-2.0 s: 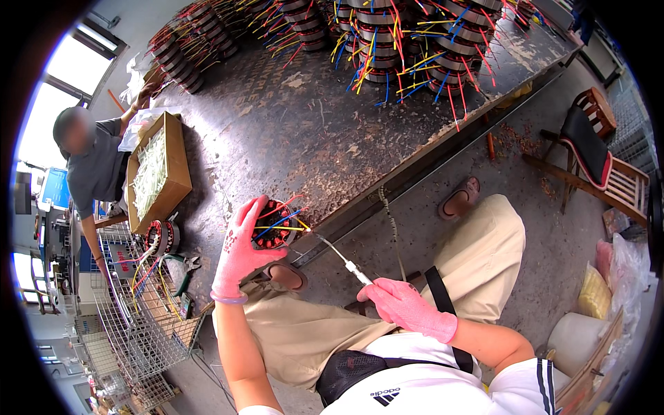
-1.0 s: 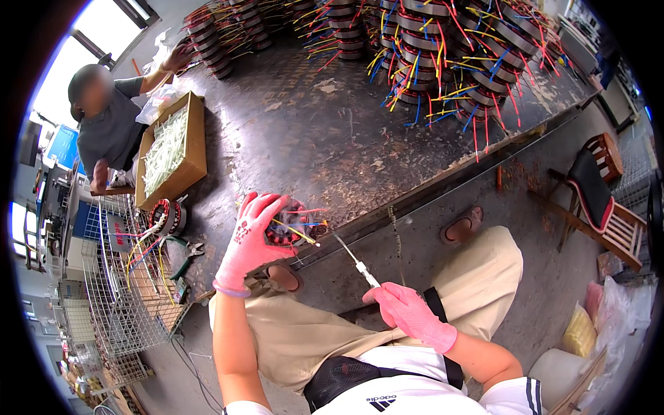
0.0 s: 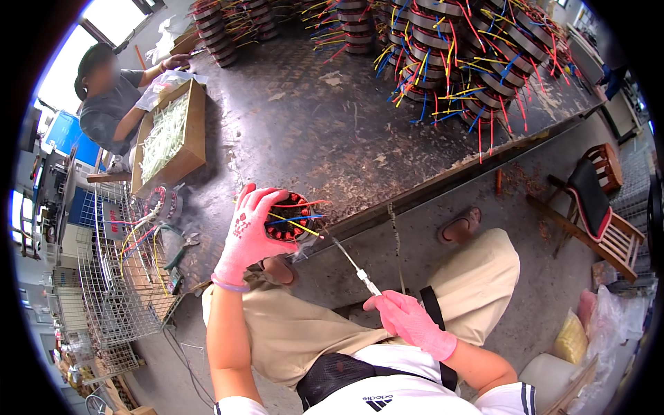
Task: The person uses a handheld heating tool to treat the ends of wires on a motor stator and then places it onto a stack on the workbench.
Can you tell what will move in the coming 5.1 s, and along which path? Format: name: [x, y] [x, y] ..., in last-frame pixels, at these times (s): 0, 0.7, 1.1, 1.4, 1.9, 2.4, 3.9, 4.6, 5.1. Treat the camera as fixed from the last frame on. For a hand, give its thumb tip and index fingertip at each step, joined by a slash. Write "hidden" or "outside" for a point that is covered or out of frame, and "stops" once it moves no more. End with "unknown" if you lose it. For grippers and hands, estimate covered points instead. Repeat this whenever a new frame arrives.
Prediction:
gas torch with thin metal nozzle: [367, 281] [364, 286] [365, 286] [388, 275] [422, 262] [375, 272] [366, 275] stops
left hand: [291, 245]/[286, 193] [293, 246]/[284, 194] [294, 245]/[284, 195] [295, 245]/[281, 195] [297, 260]/[276, 197] [291, 250]/[286, 196] stops
right hand: [378, 300]/[368, 311] [375, 305]/[364, 316] [375, 303]/[364, 314] [401, 296]/[386, 303] [434, 285]/[418, 296] [385, 290]/[373, 299] [376, 294]/[366, 305] stops

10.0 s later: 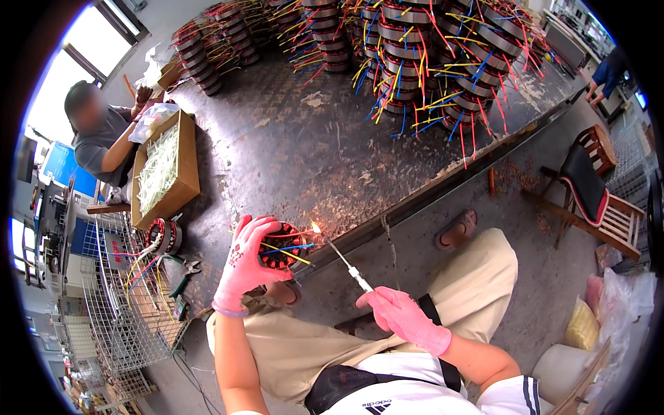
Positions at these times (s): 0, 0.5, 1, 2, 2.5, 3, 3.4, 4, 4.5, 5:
gas torch with thin metal nozzle: [360, 279] [360, 279] [358, 279] [357, 281] [358, 280] [356, 280] [363, 278] [474, 250] [522, 235] [522, 234]
motor stator with colored wires: [278, 246] [277, 246] [276, 247] [275, 247] [275, 247] [275, 247] [275, 247] [271, 255] [252, 168] [248, 168]
right hand: [370, 296]/[360, 308] [371, 295]/[359, 307] [368, 296]/[360, 310] [367, 297]/[359, 311] [367, 296]/[359, 311] [366, 297]/[358, 310] [374, 296]/[364, 308] [486, 274]/[463, 284] [530, 256]/[506, 262] [529, 255]/[508, 259]

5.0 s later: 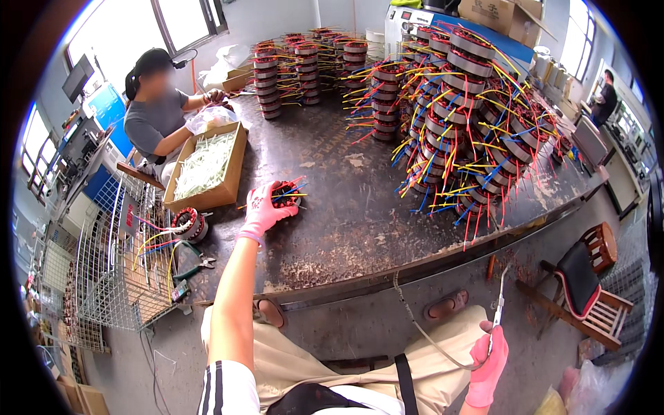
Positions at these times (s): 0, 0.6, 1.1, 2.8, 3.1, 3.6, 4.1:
gas torch with thin metal nozzle: [498, 311] [497, 315] [509, 314] [504, 315] [441, 315] [400, 317] [377, 321]
motor stator with colored wires: [472, 43] [472, 43] [472, 43] [316, 219] [298, 259] [298, 257] [293, 261]
left hand: [294, 213]/[276, 183] [282, 218]/[270, 188] [305, 221]/[304, 196] [300, 244]/[307, 232] [275, 262]/[286, 258] [311, 277]/[292, 225] [320, 273]/[291, 232]
right hand: [500, 329]/[481, 330] [499, 332]/[479, 332] [510, 333]/[489, 331] [504, 336]/[482, 335] [447, 333]/[427, 336] [406, 333]/[389, 338] [383, 336]/[371, 342]

